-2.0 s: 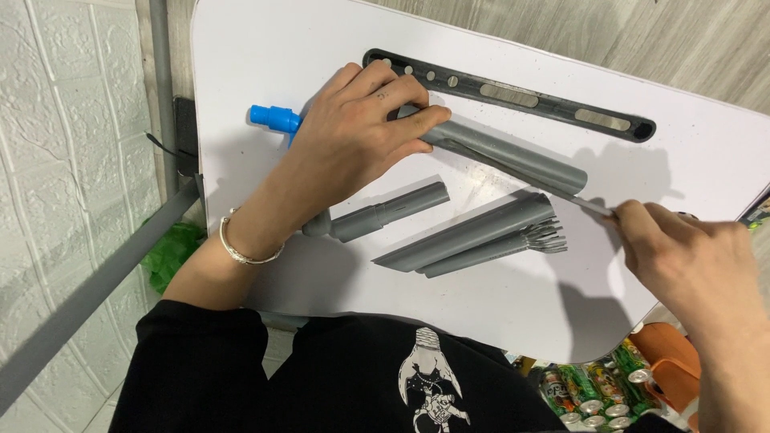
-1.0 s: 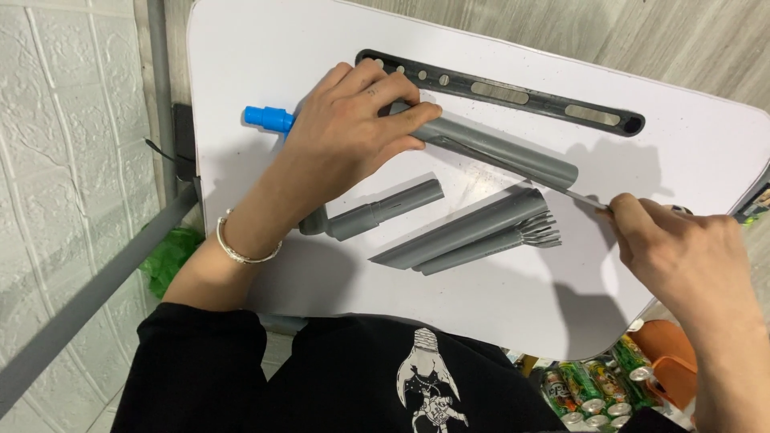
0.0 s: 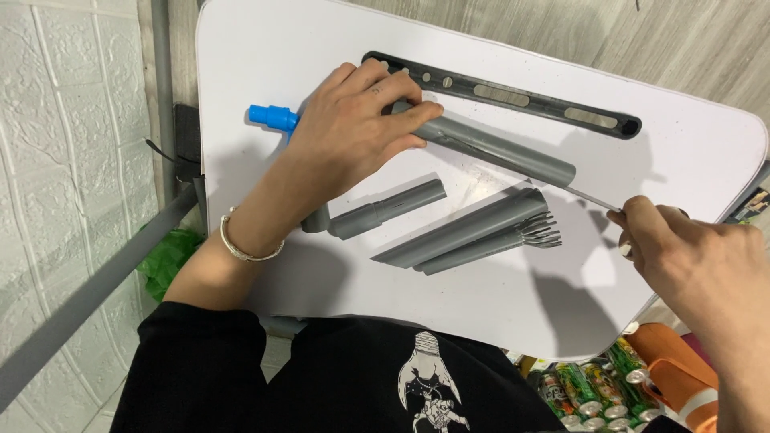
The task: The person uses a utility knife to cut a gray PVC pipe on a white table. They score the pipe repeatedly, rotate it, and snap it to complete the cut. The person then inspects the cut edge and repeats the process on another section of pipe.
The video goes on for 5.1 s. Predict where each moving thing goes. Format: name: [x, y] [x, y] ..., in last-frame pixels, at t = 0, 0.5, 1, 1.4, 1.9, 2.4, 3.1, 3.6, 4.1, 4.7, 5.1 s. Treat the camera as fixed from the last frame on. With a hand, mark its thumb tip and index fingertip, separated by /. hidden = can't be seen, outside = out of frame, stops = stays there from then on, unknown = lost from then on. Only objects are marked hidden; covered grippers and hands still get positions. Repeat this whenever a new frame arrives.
flat metal hacksaw blade: [580, 195] [573, 210] [566, 214] [568, 214] [571, 200] [568, 204] [576, 215] [576, 222] [571, 210] stops
right hand: [635, 213]/[649, 231] [643, 228]/[646, 246] [602, 228]/[634, 251] [610, 227]/[633, 246] [611, 213]/[635, 230] [602, 222]/[625, 236] [620, 230]/[629, 250] [620, 234]/[634, 258] [596, 230]/[617, 240] [587, 220]/[620, 242] [584, 227]/[618, 246]

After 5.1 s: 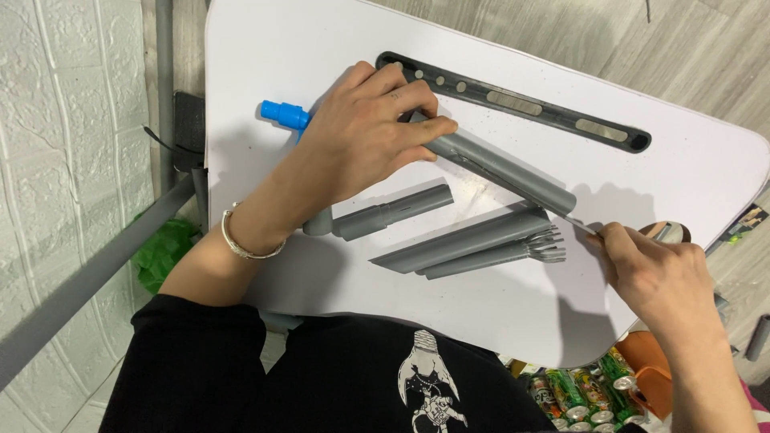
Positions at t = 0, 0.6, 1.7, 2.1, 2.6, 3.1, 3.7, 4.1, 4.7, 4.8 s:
long gray PVC pipe: [482, 159] [484, 156] [657, 73] [716, 68] [549, 26] [517, 30] [521, 27] [497, 24] [496, 17] [496, 16]
flat metal hacksaw blade: [577, 224] [559, 219] [487, 158] outside [568, 197] [521, 226] [507, 224] [497, 217] [497, 204] [495, 209]
left hand: [433, 158]/[444, 126] [431, 153]/[446, 124] [501, 203]/[539, 115] [514, 238]/[545, 124] [530, 228]/[537, 133] [527, 225]/[502, 101] [511, 205]/[486, 95] [498, 180]/[481, 84] [501, 183]/[472, 81] [498, 180]/[478, 82]
right hand: [590, 238]/[623, 259] [572, 231]/[592, 244] [524, 236]/[554, 208] [706, 285]/[683, 266] [527, 270]/[601, 226] [507, 286]/[545, 256] [489, 275]/[523, 258] [481, 273]/[516, 250] stops

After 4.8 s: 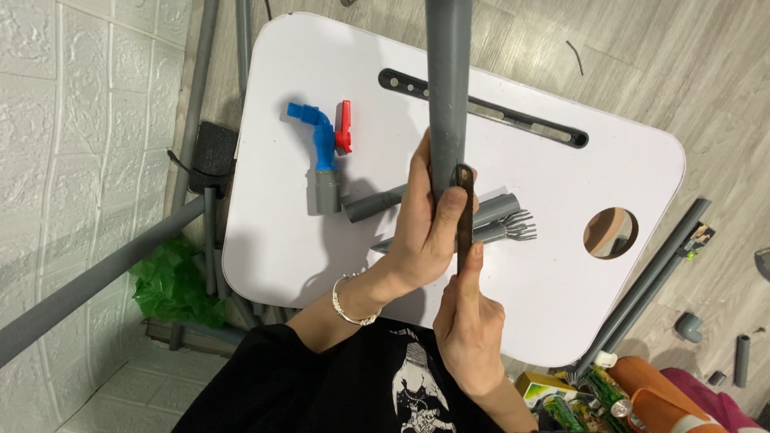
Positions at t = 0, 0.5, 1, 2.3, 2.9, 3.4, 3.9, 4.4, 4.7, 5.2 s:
long gray PVC pipe: [449, 87] [484, 97] [510, 110] [476, 179] [458, 176] stops
flat metal hacksaw blade: [464, 229] [481, 213] [551, 227] [505, 198] [501, 191] [504, 201] [526, 216] [515, 209] stops
left hand: [458, 190]/[442, 130] [474, 214]/[465, 150] [482, 261]/[481, 152] [432, 181]/[445, 160] [429, 185]/[441, 158] [426, 185]/[434, 158] stops
right hand: [454, 284]/[480, 255] [467, 278]/[494, 246] [532, 270]/[572, 240] [536, 192]/[502, 161] [543, 199]/[468, 173] [546, 206]/[472, 182] [568, 220]/[498, 199] [553, 208]/[484, 192] [532, 204]/[472, 193] [553, 210]/[477, 194]

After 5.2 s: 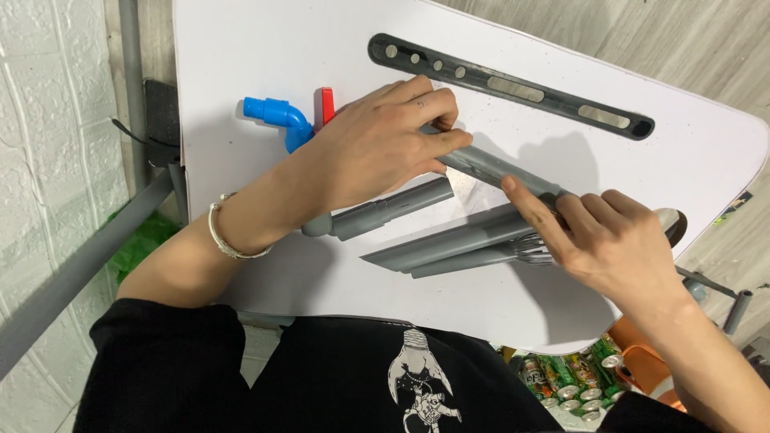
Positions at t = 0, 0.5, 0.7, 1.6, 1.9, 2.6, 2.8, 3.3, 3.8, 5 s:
long gray PVC pipe: [485, 165] [487, 164] [486, 164] [482, 164] [483, 166] [485, 169] [485, 172] [496, 168] [608, 122] [546, 20]
flat metal hacksaw blade: [549, 198] [547, 197] [553, 200] [543, 198] [544, 202] [546, 204] [549, 207] [566, 182] [528, 166] [523, 176]
left hand: [445, 173]/[457, 142] [445, 170]/[459, 140] [445, 173]/[460, 142] [445, 173]/[458, 143] [447, 173]/[460, 145] [450, 174]/[466, 146] [453, 178]/[469, 149] [457, 169]/[469, 143] [504, 178]/[547, 111] [517, 173]/[531, 73]
right hand: [605, 200]/[511, 179] [586, 191]/[510, 181] [591, 198]/[521, 180] [589, 200]/[505, 179] [586, 200]/[506, 181] [589, 201]/[510, 182] [596, 207]/[516, 186] [588, 215]/[583, 180] [535, 206]/[571, 166] [505, 229]/[556, 181]

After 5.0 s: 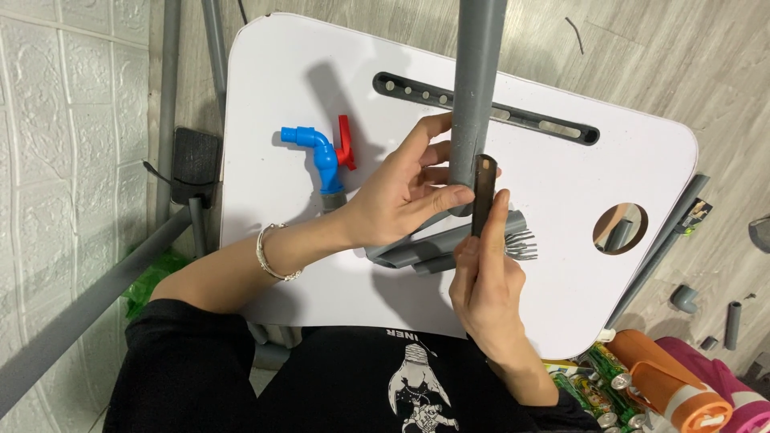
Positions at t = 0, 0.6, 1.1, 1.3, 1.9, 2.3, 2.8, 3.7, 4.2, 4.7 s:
long gray PVC pipe: [474, 90] [464, 86] [484, 88] [536, 97] [488, 191] [486, 190] [483, 190] [490, 196] [490, 181] [496, 182]
flat metal hacksaw blade: [482, 202] [477, 182] [482, 190] [539, 206] [553, 213] [556, 223] [556, 223] [535, 205] [541, 189] [538, 190]
left hand: [470, 194]/[471, 124] [468, 184]/[462, 103] [476, 198]/[482, 123] [461, 198]/[481, 111] [437, 194]/[454, 171] [438, 199]/[452, 173] [438, 200]/[445, 177] [449, 197]/[459, 181] [456, 190]/[470, 164] [472, 200]/[484, 186]
right hand: [475, 248]/[507, 203] [470, 240]/[494, 192] [475, 245]/[506, 199] [537, 239]/[555, 203] [540, 205]/[522, 196] [557, 208]/[474, 187] [552, 202]/[473, 190] [543, 217]/[490, 193] [524, 196]/[513, 166] [549, 186]/[516, 167]

